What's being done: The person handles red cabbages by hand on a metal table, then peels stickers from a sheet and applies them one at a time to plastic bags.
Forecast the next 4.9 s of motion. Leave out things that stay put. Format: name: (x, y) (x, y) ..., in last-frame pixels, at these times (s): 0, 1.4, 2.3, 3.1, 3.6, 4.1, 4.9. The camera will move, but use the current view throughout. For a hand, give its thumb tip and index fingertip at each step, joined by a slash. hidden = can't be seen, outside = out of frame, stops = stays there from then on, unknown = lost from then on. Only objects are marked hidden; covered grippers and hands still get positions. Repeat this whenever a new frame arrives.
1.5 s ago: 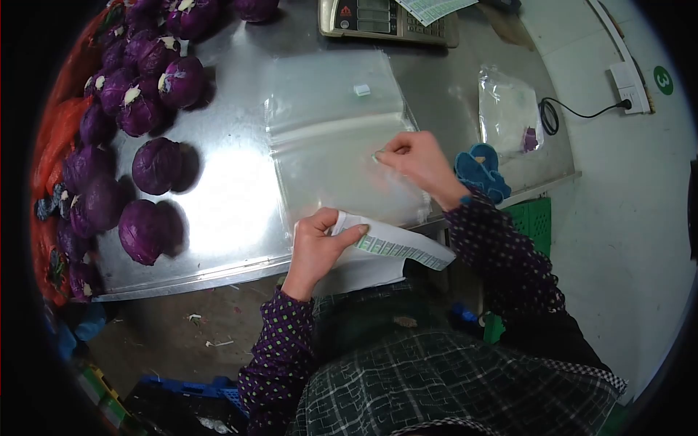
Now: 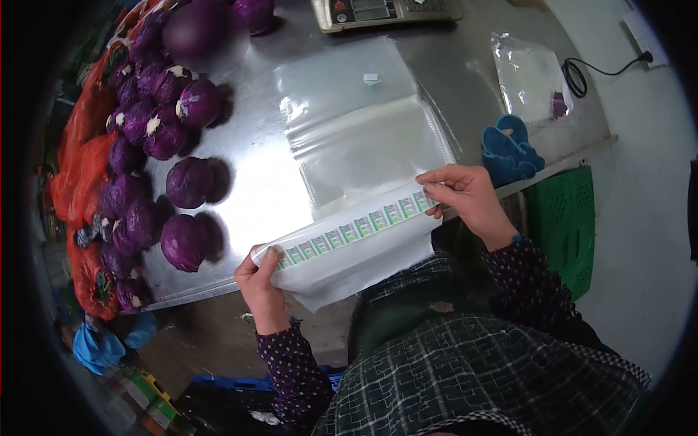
white sticker sheet with green labels: (349, 249) (337, 296) (392, 267) (399, 261) (403, 267) (411, 259) (403, 261)
clear plastic bag: (365, 158) (365, 158) (372, 168) (338, 85) hidden hidden hidden
clear plastic bag: hidden hidden hidden (365, 168) (366, 169) (340, 85) hidden
clear plastic bag: hidden hidden hidden hidden hidden (365, 163) (336, 94)
small green sticker: hidden hidden hidden (394, 147) (396, 145) (371, 78) hidden
left hand: (273, 250)/(273, 244) (254, 260)/(262, 268) (377, 229)/(370, 226) (371, 217)/(370, 215) (397, 234)/(394, 230) (385, 218)/(382, 213) (386, 221)/(383, 209)
right hand: (431, 187)/(421, 182) (387, 229)/(383, 221) (395, 190)/(399, 174) (401, 174)/(408, 153) (395, 178)/(400, 172) (389, 146)/(395, 134) (410, 28)/(412, 35)

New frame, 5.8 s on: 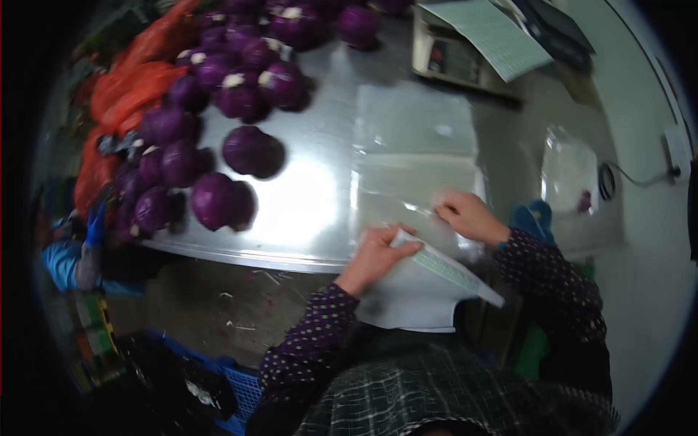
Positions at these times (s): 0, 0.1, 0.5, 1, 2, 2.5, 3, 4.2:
clear plastic bag: (414, 202) (417, 202) (415, 121) (415, 121) (415, 121) (415, 121) (415, 121) hidden
left hand: (417, 248)/(415, 241) (416, 250)/(411, 237) (414, 240)/(413, 237) (370, 221)/(373, 223) (379, 240)/(378, 237) (399, 248)/(397, 245) (418, 273)/(415, 262) (416, 261)/(408, 254)
right hand: (448, 217)/(452, 221) (439, 210)/(445, 214) (474, 173)/(478, 170) (449, 252)/(446, 230) (432, 250)/(432, 242) (448, 201)/(453, 203) (431, 219)/(437, 219) (485, 132)/(486, 136)

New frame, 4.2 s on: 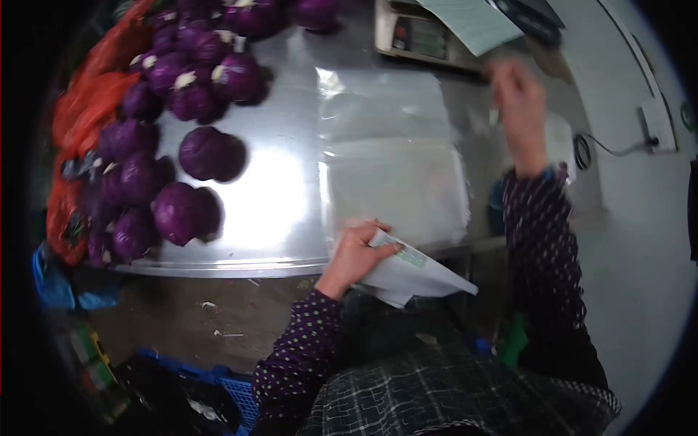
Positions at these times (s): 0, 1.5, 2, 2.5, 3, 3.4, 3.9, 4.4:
white sticker sheet with green labels: (412, 272) (415, 274) (400, 254) (404, 271) (404, 283) (401, 279) (412, 269) (404, 265)
clear plastic bag: hidden (392, 192) (381, 102) (381, 102) (381, 102) (381, 102) (381, 102) hidden
clear plastic bag: hidden hidden (389, 184) (389, 184) (389, 184) (389, 184) (393, 189) (383, 108)
left hand: (398, 252)/(388, 246) (402, 252)/(397, 241) (378, 231)/(376, 224) (372, 241)/(368, 246) (379, 231)/(374, 253) (374, 231)/(372, 253) (395, 239)/(372, 247) (393, 242)/(365, 246)
right hand: (462, 110)/(463, 113) (411, 205)/(415, 193) (412, 227)/(406, 205) (402, 243)/(399, 232) (397, 245)/(399, 239) (408, 249)/(405, 246) (425, 186)/(445, 175) (478, 116)/(480, 108)

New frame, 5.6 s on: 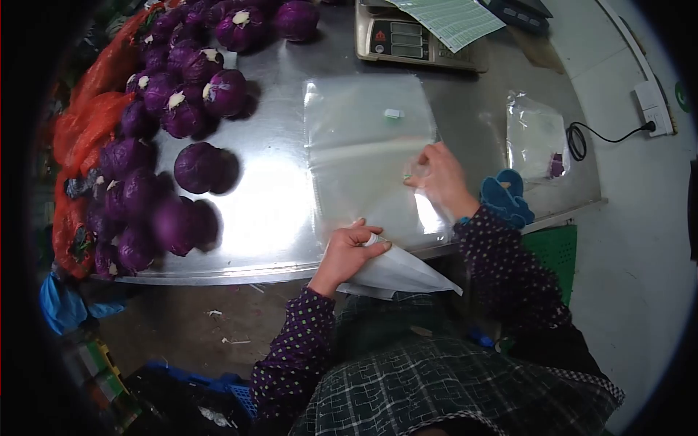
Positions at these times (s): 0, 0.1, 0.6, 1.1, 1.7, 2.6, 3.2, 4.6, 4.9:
white sticker sheet with green labels: (395, 271) (395, 271) (391, 274) (394, 272) (399, 276) (403, 268) (393, 289) (333, 303) (287, 326)
clear plastic bag: (376, 194) (380, 192) (362, 112) hidden hidden hidden hidden hidden hidden
clear plastic bag: hidden hidden hidden hidden hidden (380, 196) (370, 196) (361, 107) (361, 107)
small green sticker: (407, 177) (409, 178) (390, 114) hidden hidden hidden hidden hidden hidden
left hand: (386, 244)/(358, 251) (385, 243)/(359, 251) (384, 248)/(364, 255) (383, 248)/(358, 252) (389, 253)/(360, 257) (387, 245)/(365, 250) (383, 262)/(375, 263) (285, 309)/(267, 296) (288, 335)/(265, 307)
right hand: (408, 178)/(420, 160) (421, 178)/(433, 159) (397, 206)/(402, 200) (400, 180)/(406, 158) (399, 203)/(400, 203) (402, 221)/(403, 218) (392, 215)/(394, 207) (335, 274)/(338, 262) (271, 330)/(268, 316)

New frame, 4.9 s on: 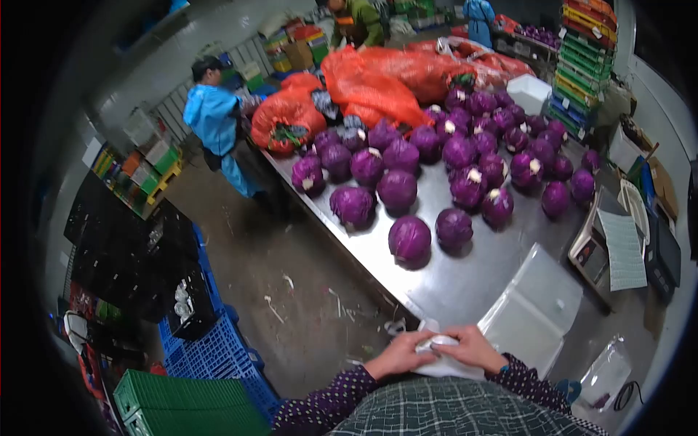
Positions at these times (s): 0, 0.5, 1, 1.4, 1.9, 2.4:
white sticker sheet with green labels: (442, 354) (353, 318) hidden hidden hidden hidden
left hand: (436, 358)/(437, 334) (330, 322)/(330, 321) (402, 296)/(400, 289) (375, 290)/(372, 296) (136, 221)/(74, 188) (273, 134)/(241, 79)
right hand: (437, 348)/(438, 340) (419, 308)/(422, 304) (416, 302)/(422, 299) (442, 249)/(454, 228) unknown

